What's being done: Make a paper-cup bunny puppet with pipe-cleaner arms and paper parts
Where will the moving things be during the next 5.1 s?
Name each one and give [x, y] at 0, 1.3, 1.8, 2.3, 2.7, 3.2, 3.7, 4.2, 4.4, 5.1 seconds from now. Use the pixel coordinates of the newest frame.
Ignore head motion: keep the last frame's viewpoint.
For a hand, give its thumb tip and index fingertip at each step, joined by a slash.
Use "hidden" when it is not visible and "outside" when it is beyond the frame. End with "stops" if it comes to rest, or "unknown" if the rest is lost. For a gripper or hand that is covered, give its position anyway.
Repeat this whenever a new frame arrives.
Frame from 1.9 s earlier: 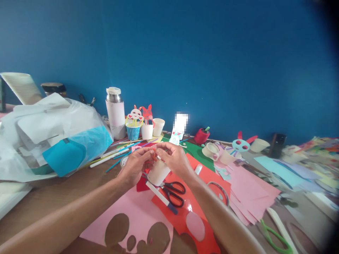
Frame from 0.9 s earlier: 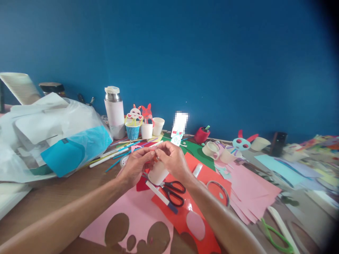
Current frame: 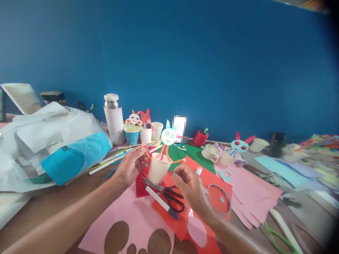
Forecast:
white paper-cup bunny puppet with green ears and orange arms: [159, 169] [164, 173] [165, 173] [166, 173] [165, 174] [165, 175] [165, 175] [164, 175] [160, 173] [159, 177]
left hand: [147, 149]/[147, 151] [151, 154]/[151, 160] [151, 154]/[152, 160] [151, 155]/[152, 160] [151, 156]/[151, 161] [151, 156]/[150, 162] [152, 157]/[151, 162] [152, 158]/[152, 164] [151, 157]/[151, 163] [154, 160]/[154, 165]
right hand: [173, 173]/[174, 176] [162, 181]/[167, 174] [162, 181]/[167, 173] [164, 181]/[167, 174] [163, 181]/[167, 173] [163, 183]/[166, 171] [163, 183]/[167, 172] [165, 182]/[168, 169] [169, 182]/[171, 171] [159, 155]/[153, 157]

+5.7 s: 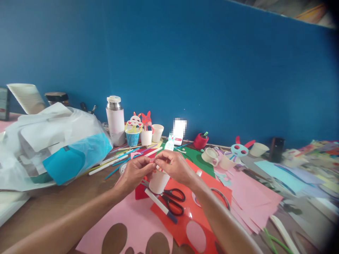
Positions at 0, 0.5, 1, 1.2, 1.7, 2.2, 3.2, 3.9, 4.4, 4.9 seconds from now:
white paper-cup bunny puppet with green ears and orange arms: [159, 180] [158, 180] [158, 181] [158, 182] [158, 183] [158, 183] [158, 185] [157, 186] stops
right hand: [159, 160]/[155, 164] [159, 160]/[157, 162] [159, 158]/[156, 161] [161, 155]/[154, 157] [156, 159]/[156, 162] [159, 156]/[157, 157] [160, 159]/[156, 161] [160, 160]/[157, 161] [158, 159]/[157, 157] [156, 160]/[154, 162]

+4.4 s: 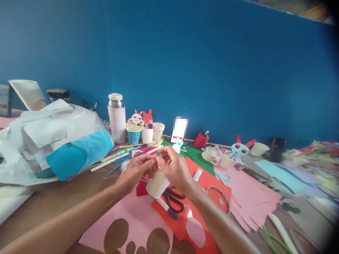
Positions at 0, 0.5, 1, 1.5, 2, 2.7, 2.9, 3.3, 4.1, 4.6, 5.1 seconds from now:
white paper-cup bunny puppet with green ears and orange arms: [158, 183] [159, 184] [160, 184] [160, 185] [160, 185] [162, 173] [164, 177] [168, 169] [163, 167] [170, 172] [170, 174]
left hand: [155, 161]/[156, 163] [156, 162]/[157, 165] [157, 164]/[158, 166] [158, 165]/[158, 166] [156, 163]/[157, 165] [151, 154]/[151, 156] [153, 155]/[153, 157] [157, 160]/[157, 155] [162, 168]/[166, 164] [166, 170]/[169, 170] [168, 173]/[170, 171]
right hand: [159, 157]/[158, 154] [157, 158]/[156, 159] [159, 158]/[156, 161] [159, 157]/[156, 162] [159, 155]/[154, 152] [172, 183]/[167, 184] [168, 183]/[162, 171] [168, 176]/[169, 165] [195, 162]/[190, 161] [196, 164]/[191, 159] [195, 164]/[193, 164]

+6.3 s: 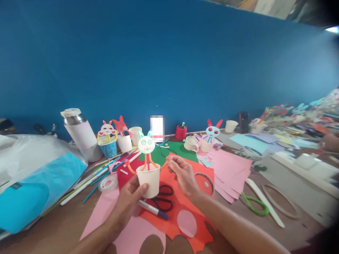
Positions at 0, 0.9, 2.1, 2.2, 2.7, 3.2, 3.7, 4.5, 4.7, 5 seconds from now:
white paper-cup bunny puppet with green ears and orange arms: [149, 179] [144, 176] [133, 169] [134, 169] [142, 173] [141, 173] [140, 173] [137, 171] stops
left hand: [148, 184]/[149, 172] [142, 177]/[148, 173] [132, 172]/[135, 163] [131, 172]/[135, 163] [141, 179]/[141, 166] [141, 179]/[142, 168] [140, 178]/[141, 167] [136, 175]/[139, 164] stops
right hand: [170, 160]/[167, 160] [167, 167]/[164, 166] [158, 185]/[157, 191] [160, 181]/[158, 185] [170, 164]/[167, 159] [170, 165]/[167, 165] [169, 166]/[167, 166] [168, 172]/[168, 178] [168, 173]/[168, 179] [167, 176]/[167, 180]

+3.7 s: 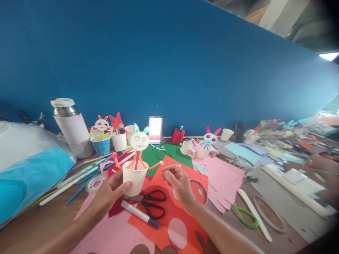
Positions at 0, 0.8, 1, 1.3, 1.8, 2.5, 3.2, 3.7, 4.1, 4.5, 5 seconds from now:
white paper-cup bunny puppet with green ears and orange arms: [135, 176] [131, 174] [130, 175] [130, 175] [137, 177] [137, 172] [137, 175] [136, 181] [135, 184] [134, 185] [135, 180]
left hand: [134, 182]/[135, 169] [130, 179]/[134, 167] [128, 178]/[134, 165] [129, 178]/[133, 165] [134, 180]/[140, 170] [133, 176]/[138, 170] [134, 172]/[136, 177] [146, 160]/[148, 160] stops
right hand: [166, 171]/[163, 171] [163, 177]/[162, 183] [163, 177]/[163, 184] [161, 181]/[161, 185] [159, 165]/[155, 166] [149, 156]/[148, 159] [149, 161]/[148, 164] [145, 163]/[143, 166] [144, 165]/[143, 168] [146, 165]/[143, 167] [181, 168]/[179, 171]

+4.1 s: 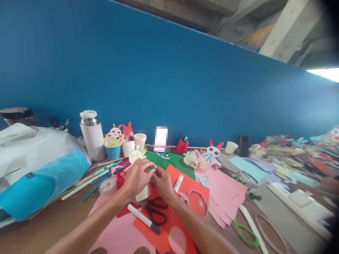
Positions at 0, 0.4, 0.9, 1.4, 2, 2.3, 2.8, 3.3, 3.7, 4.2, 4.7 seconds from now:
white paper-cup bunny puppet with green ears and orange arms: [142, 189] [141, 190] [142, 186] [142, 186] [143, 185] [144, 184] [146, 183] [147, 184] stops
black-handled scissors: [150, 207] [150, 207] [150, 207] [150, 207] [150, 209] [170, 210] [172, 182] [161, 178] [160, 178] [160, 181] [160, 181]
left hand: [153, 169]/[156, 168] [153, 169]/[156, 169] [152, 168]/[155, 168] [151, 167]/[153, 167] [150, 165]/[152, 165] [150, 164]/[151, 163] [149, 163]/[150, 164] [149, 165]/[150, 165] [151, 164]/[151, 166] stops
right hand: [151, 172]/[149, 175] [152, 172]/[149, 174] [184, 178]/[182, 181] [180, 187]/[177, 190] [162, 214]/[163, 209] [184, 216]/[176, 209] [175, 196]/[172, 182] [162, 187]/[162, 173] [160, 188]/[159, 176] [158, 189]/[157, 179] [158, 188]/[157, 180]

